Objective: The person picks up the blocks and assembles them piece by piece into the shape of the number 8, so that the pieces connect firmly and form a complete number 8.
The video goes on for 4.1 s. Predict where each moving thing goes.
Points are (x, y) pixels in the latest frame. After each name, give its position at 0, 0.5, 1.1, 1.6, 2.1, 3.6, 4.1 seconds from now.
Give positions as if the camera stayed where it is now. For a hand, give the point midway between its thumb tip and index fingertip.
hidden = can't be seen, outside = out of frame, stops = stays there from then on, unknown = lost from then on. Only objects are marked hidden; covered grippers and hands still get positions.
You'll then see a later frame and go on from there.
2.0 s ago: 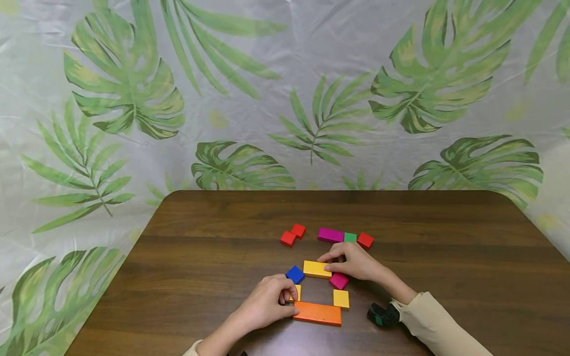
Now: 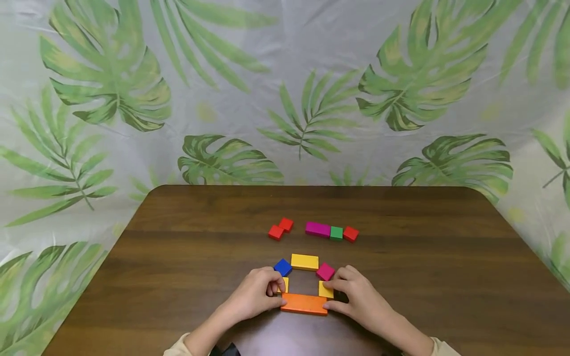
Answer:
red square block: (276, 232) (276, 232) (276, 232) (277, 233) (274, 237) (269, 317) (278, 318)
left hand: (287, 296) (286, 286) (265, 238) (277, 232) (276, 237) (271, 316) (279, 318)

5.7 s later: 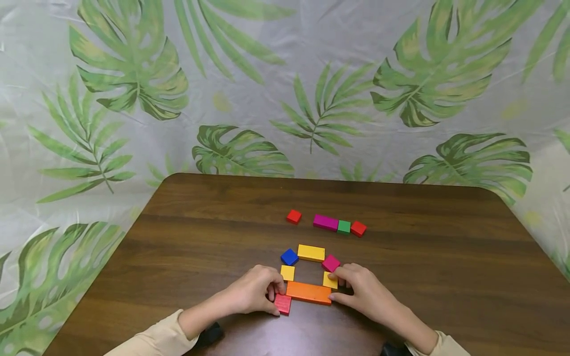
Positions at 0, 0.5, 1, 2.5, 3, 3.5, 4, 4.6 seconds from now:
red square block: (294, 217) (294, 217) (294, 217) (294, 217) (295, 218) (286, 225) (269, 246) (258, 284)
left hand: (285, 303) (286, 304) (286, 301) (295, 216) (297, 217) (289, 224) (273, 244) (263, 281)

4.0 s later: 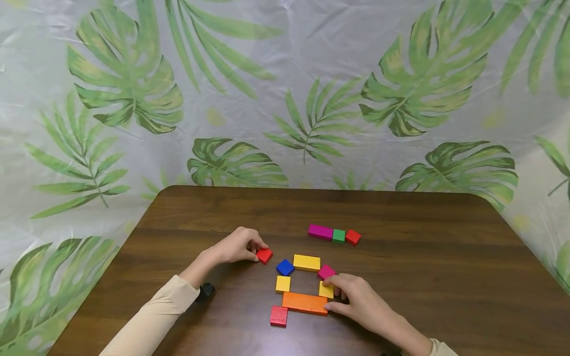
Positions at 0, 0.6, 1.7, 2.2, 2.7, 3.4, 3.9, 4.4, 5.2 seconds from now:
red square block: (265, 255) (254, 294) (259, 331) (267, 338) (271, 338) stops
left hand: (268, 253) (258, 291) (258, 327) (265, 333) (268, 332) (270, 334) (265, 314) (283, 282) (290, 288)

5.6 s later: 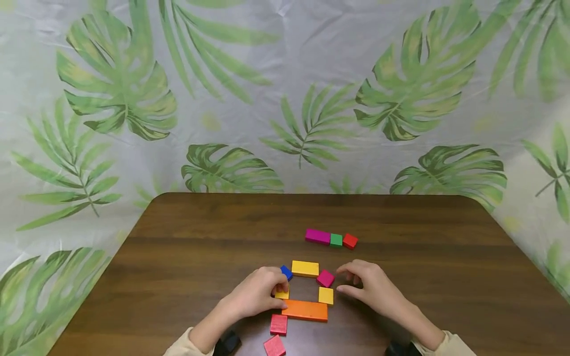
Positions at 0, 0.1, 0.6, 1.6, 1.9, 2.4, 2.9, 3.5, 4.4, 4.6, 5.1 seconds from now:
red square block: (350, 241) (350, 241) (349, 240) (353, 243) (357, 251) (358, 277) (353, 305) (342, 326) (330, 329) stops
right hand: (339, 280) (343, 276) (354, 249) (359, 243) (363, 252) (363, 277) (359, 305) (347, 324) (335, 329) (335, 327) unknown

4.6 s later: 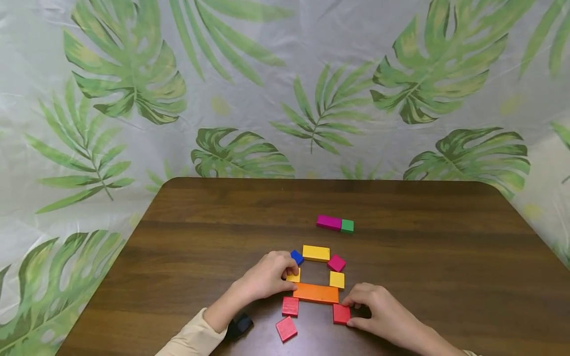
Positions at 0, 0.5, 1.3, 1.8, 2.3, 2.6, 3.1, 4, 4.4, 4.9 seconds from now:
green square block: (347, 225) (347, 225) (347, 225) (347, 225) (348, 226) (348, 228) (358, 239) (367, 263) (367, 267) (365, 275)

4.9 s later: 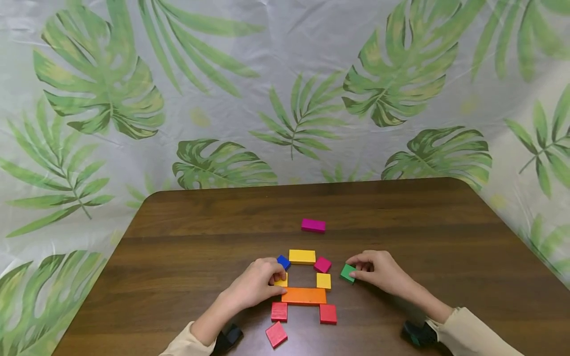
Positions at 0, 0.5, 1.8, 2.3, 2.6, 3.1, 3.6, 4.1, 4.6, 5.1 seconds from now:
green square block: (348, 273) (350, 281) (355, 312) (346, 338) (339, 340) (331, 339) stops
right hand: (352, 268) (352, 276) (359, 313) (352, 337) (345, 339) (338, 338) (334, 336) (334, 334) (333, 276) (325, 228)

